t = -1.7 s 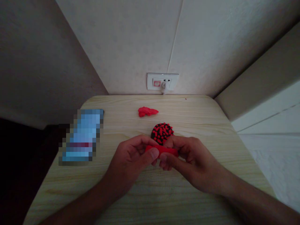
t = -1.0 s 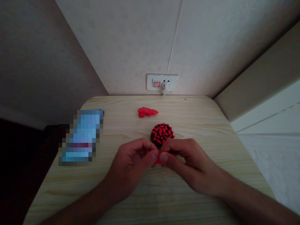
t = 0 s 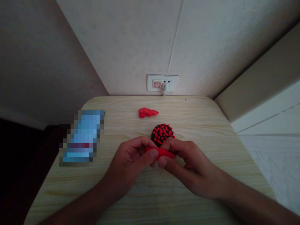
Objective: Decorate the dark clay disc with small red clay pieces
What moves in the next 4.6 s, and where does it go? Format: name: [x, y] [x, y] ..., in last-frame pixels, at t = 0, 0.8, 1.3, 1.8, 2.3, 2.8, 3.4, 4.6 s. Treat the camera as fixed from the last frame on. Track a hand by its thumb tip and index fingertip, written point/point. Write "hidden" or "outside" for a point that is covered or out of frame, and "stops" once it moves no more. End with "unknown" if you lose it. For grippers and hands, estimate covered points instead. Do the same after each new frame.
flat red clay strip: [161, 153] [159, 159] [161, 167] [161, 165] [161, 161] [164, 163] [161, 153] [162, 152]
left hand: [160, 150]/[158, 153] [162, 154]/[159, 158] [161, 153]/[160, 161] [161, 155]/[160, 161] [161, 151]/[157, 144] [163, 157]/[157, 144] [160, 154]/[161, 151] [162, 154]/[161, 153]
right hand: [156, 164]/[162, 168] [160, 160]/[163, 171] [162, 157]/[165, 173] [161, 158]/[165, 169] [163, 153]/[167, 166] [163, 155]/[166, 168] [162, 156]/[168, 168] [160, 161]/[164, 168]

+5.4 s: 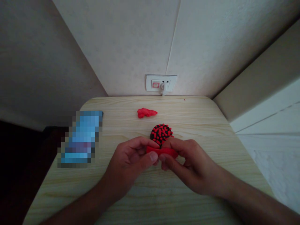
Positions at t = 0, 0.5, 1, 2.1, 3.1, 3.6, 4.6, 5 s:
flat red clay strip: [162, 151] [161, 154] [160, 160] [163, 155] [166, 154] [166, 154] [165, 152] [165, 150]
left hand: [160, 152]/[160, 150] [160, 153]/[161, 157] [157, 152]/[158, 160] [159, 154]/[157, 143] [162, 155]/[159, 151] [159, 151]/[159, 161] [159, 154]/[159, 158] [159, 152]/[161, 153]
right hand: [160, 162]/[163, 168] [159, 165]/[164, 171] [162, 158]/[164, 166] [163, 157]/[161, 159] [157, 165]/[161, 166] [157, 165]/[158, 162] [158, 162]/[154, 153] [159, 158]/[157, 148]

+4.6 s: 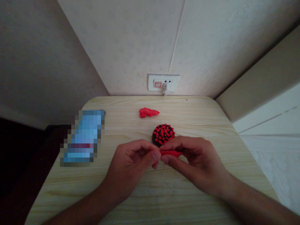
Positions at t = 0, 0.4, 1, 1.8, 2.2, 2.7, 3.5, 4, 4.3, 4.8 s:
left hand: [162, 154]/[161, 158] [161, 152]/[163, 153] [163, 156]/[163, 155] [163, 160]/[163, 153] [162, 156]/[163, 158] [163, 155]/[164, 157] [163, 157]/[163, 156] [166, 159]/[165, 152] [160, 152]/[161, 152] [154, 151]/[153, 154]
right hand: [160, 163]/[156, 153] [161, 158]/[160, 148] [163, 156]/[161, 159] [163, 158]/[162, 158] [161, 164]/[157, 152] [161, 160]/[158, 156] [162, 159]/[159, 157] [162, 156]/[162, 155] [161, 161]/[158, 147] [161, 167]/[157, 162]

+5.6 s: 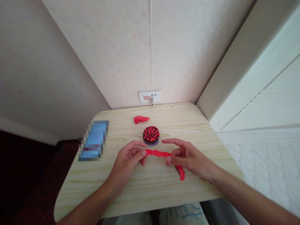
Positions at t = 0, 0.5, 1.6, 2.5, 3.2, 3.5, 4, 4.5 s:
flat red clay strip: [166, 155] [166, 163] [162, 143] [161, 133] [162, 132] [163, 129] [160, 125] [156, 124]
left hand: [147, 150]/[147, 147] [147, 152]/[147, 151] [144, 145]/[144, 145] [146, 142]/[146, 129] [147, 143]/[148, 121] [148, 143]/[150, 121] stops
right hand: [166, 160]/[161, 144] [170, 165]/[165, 162] [164, 144]/[167, 145] [158, 131]/[164, 132] [163, 130]/[165, 132] [161, 130]/[165, 130] [159, 126]/[160, 128] [155, 125]/[158, 127]

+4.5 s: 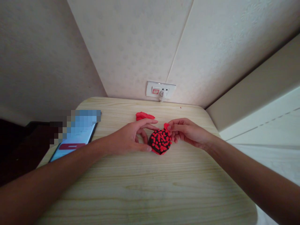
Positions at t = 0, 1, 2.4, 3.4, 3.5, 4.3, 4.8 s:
flat red clay strip: [167, 128] [178, 140] [209, 186] [189, 156] [187, 154] [196, 174] [190, 174]
dark clay disc with red dots: [159, 142] [160, 140] [164, 146] [167, 146] [165, 146] [164, 151] [164, 151]
left hand: [154, 150]/[159, 123] [157, 154]/[158, 122] [170, 165]/[162, 135] [161, 157]/[162, 135] [159, 162]/[161, 133] [139, 157]/[140, 142] [176, 189]/[176, 193]
right hand: [166, 130]/[168, 132] [184, 138]/[182, 136] [194, 177]/[190, 166] [176, 165]/[183, 159] [174, 163]/[180, 158] [195, 156]/[191, 164] [201, 157]/[194, 162]

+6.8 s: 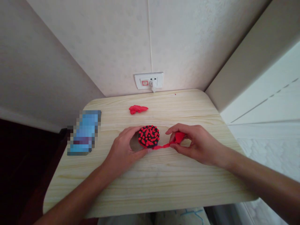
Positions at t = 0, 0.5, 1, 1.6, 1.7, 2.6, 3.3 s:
flat red clay strip: [172, 142] [167, 144] [165, 144] [167, 136] [168, 135] [177, 122] [175, 146]
left hand: [151, 148]/[146, 129] [153, 157]/[146, 129] [154, 153]/[147, 128] [152, 148]/[148, 129] [151, 148]/[149, 130] [150, 149]/[147, 128] [155, 152]/[151, 130]
right hand: [173, 146]/[166, 139] [168, 146]/[161, 142] [167, 147]/[160, 144] [166, 140]/[163, 136] [166, 139]/[164, 136] [174, 125]/[171, 123] [158, 150]/[173, 155]

